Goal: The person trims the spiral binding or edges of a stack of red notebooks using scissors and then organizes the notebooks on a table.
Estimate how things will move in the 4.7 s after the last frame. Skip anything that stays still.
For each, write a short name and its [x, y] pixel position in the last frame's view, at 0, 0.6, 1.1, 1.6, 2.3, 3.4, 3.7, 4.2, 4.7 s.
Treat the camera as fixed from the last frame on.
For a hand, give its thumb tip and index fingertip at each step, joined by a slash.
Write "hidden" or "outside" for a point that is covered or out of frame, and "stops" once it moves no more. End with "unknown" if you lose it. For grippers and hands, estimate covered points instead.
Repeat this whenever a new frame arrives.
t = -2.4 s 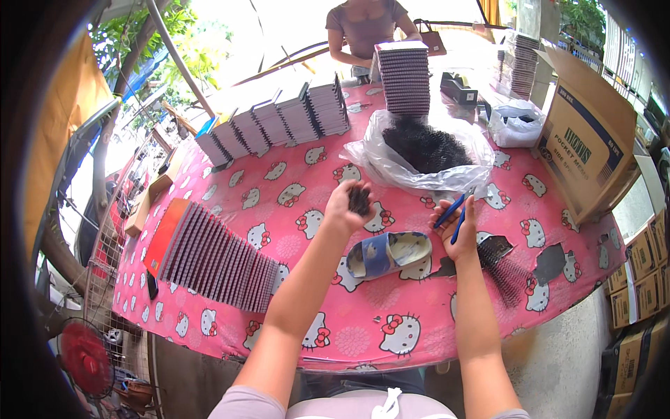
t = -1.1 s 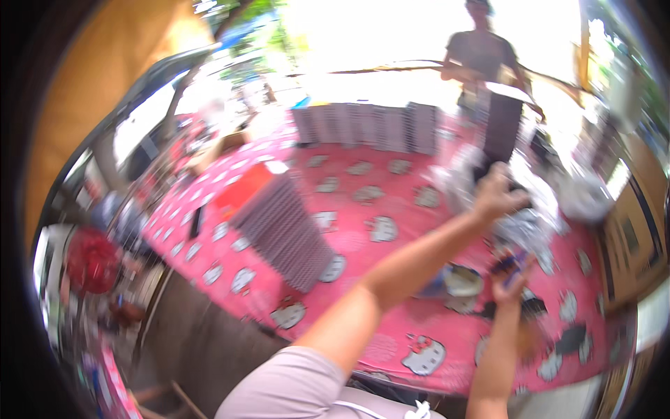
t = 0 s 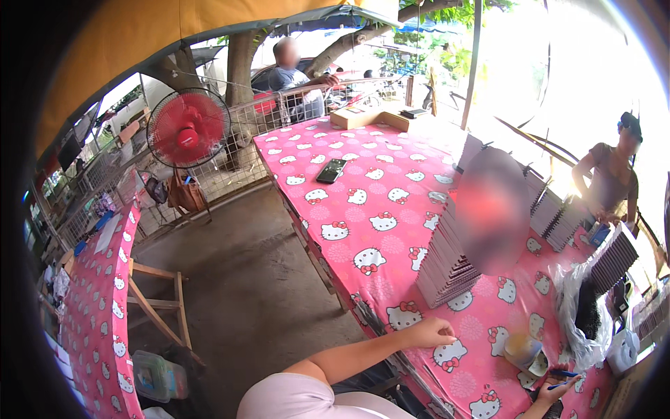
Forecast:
blue-handled cutting pliers: [561, 378] [528, 322] [484, 292] [487, 291] [485, 294] [488, 279] [478, 280] stops
left hand: [456, 339]/[453, 336] [537, 208]/[536, 191] [511, 246]/[526, 236] [511, 245]/[519, 241] [511, 249]/[519, 239] [497, 256]/[493, 244] [500, 261]/[494, 247] [503, 261]/[489, 245] [501, 256]/[491, 242]
right hand: [580, 374]/[569, 363] [527, 328]/[531, 318] [472, 302]/[490, 283] [474, 302]/[492, 283] [474, 302]/[492, 283] [475, 285]/[498, 267] [485, 278]/[480, 272] [475, 281]/[481, 274] [469, 282]/[493, 265]

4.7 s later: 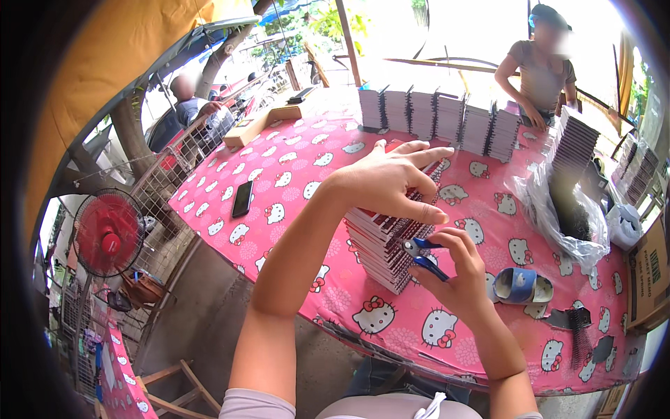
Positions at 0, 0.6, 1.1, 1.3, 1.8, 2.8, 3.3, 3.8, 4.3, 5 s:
blue-handled cutting pliers: [422, 253] [416, 254] [422, 259] [418, 255] [421, 272] [426, 274] [417, 304] [433, 278] [426, 265] [422, 269]
left hand: [437, 225]/[420, 209] [436, 224]/[417, 207] [434, 219]/[416, 205] [436, 220]/[418, 204] [435, 224]/[420, 208] [437, 222]/[424, 207] [448, 206]/[444, 198] [397, 236]/[409, 228] [384, 240]/[382, 237] [384, 244]/[382, 241]
right hand: [415, 266]/[433, 237] [413, 263]/[431, 237] [416, 271]/[427, 245] [417, 267]/[431, 241] [424, 258]/[424, 249] [423, 263]/[427, 261] [421, 313]/[421, 305] [426, 292]/[434, 265] [419, 275]/[427, 248] [416, 277]/[425, 255]

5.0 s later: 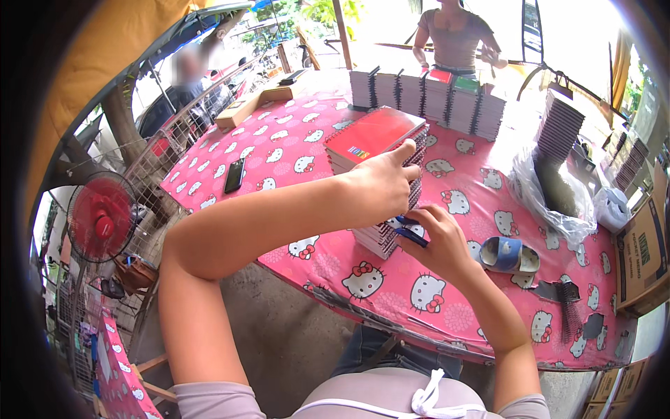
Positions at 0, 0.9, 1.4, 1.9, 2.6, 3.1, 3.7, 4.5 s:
blue-handled cutting pliers: [408, 229] [404, 234] [411, 243] [409, 254] [413, 245] [408, 259] [410, 257] [410, 254]
left hand: [371, 205]/[369, 203] [372, 216]/[379, 207] [378, 221]/[387, 210] [377, 225]/[385, 214] [322, 189]/[319, 174] [333, 218]/[355, 209] stops
right hand: [403, 237]/[411, 216] [401, 241]/[407, 230] [404, 237]/[406, 235] [403, 239]/[406, 244] [407, 253]/[415, 233] [406, 247]/[407, 248] [405, 253]/[409, 249] [404, 259]/[414, 239]

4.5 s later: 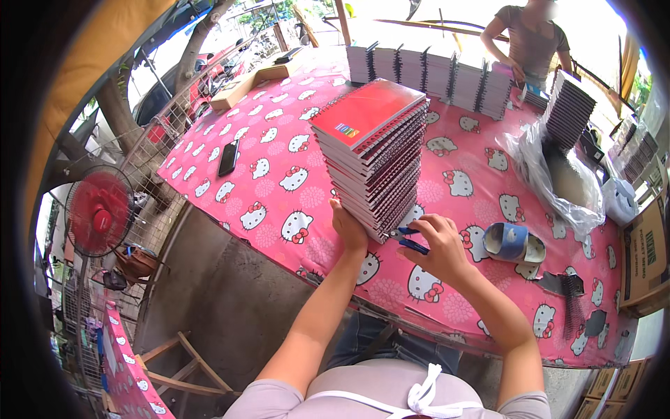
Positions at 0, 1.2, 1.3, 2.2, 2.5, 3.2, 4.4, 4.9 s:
blue-handled cutting pliers: [409, 239] [407, 240] [406, 239] [411, 239] [403, 241] [416, 251] [408, 242] [409, 243]
left hand: [330, 200]/[351, 190] [330, 201]/[351, 190] [331, 201]/[352, 190] [329, 201]/[350, 189] [330, 200]/[349, 189] [351, 195]/[341, 188] [341, 193]/[341, 186] [348, 195]/[338, 185]
right hand: [402, 244]/[413, 223] [401, 248]/[416, 221] [400, 248]/[414, 223] [407, 252]/[416, 227] [402, 245]/[411, 243] [401, 243]/[413, 247] [400, 252]/[410, 232] [399, 255]/[413, 237]

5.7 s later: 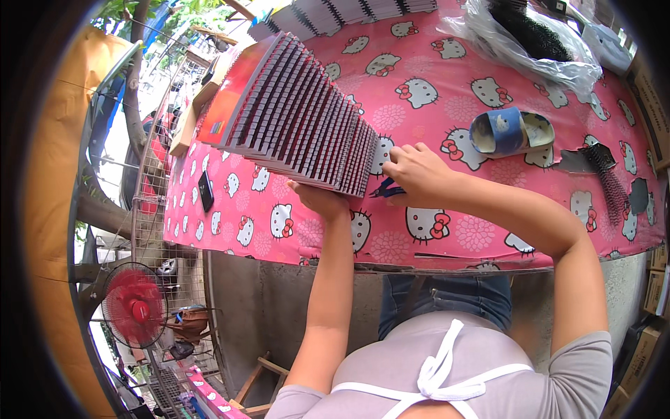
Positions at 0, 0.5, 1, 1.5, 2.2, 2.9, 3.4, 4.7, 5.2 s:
blue-handled cutting pliers: [386, 189] [400, 196] [432, 196] [433, 204] stops
left hand: [305, 167]/[302, 163] [315, 165]/[301, 162] [289, 182]/[334, 172] [323, 93]/[346, 90] [340, 37]/[357, 44] [352, 29]/[360, 37] [358, 28]/[364, 35] [348, 192]/[342, 169] [168, 223]/[135, 213]
right hand: [391, 202]/[393, 174] [374, 196]/[400, 193] [416, 248]/[413, 215] [411, 265]/[421, 257] [406, 268]/[414, 259] [407, 268]/[416, 261] [408, 267]/[417, 258] [453, 254]/[452, 242] [562, 218]/[566, 203]

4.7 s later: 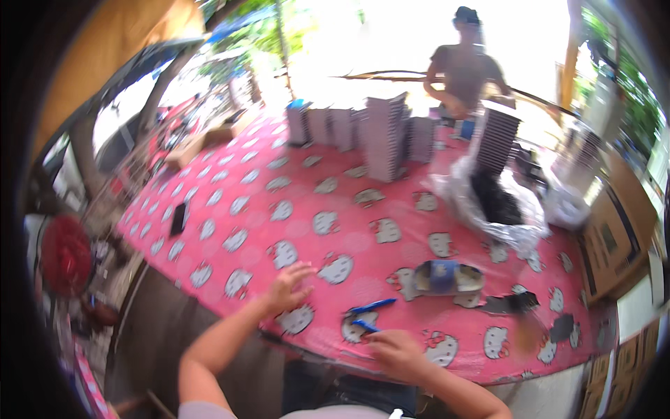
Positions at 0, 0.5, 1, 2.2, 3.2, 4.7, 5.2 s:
small white plastic bag of black coils: [566, 206] [566, 206] [566, 206] [566, 206] [566, 206] [573, 209] [566, 243]
left hand: [308, 285]/[312, 265] [169, 224]/[152, 195] [107, 203]/[95, 175] [189, 135]/[182, 108] [472, 189]/[489, 134] [454, 349]/[455, 344] [489, 313]/[488, 307]
right hand: [379, 361]/[380, 352] [483, 350]/[489, 339] [490, 354]/[497, 342] [471, 354]/[484, 339] [451, 349]/[468, 334] [557, 227]/[569, 205] [572, 278]/[568, 276]

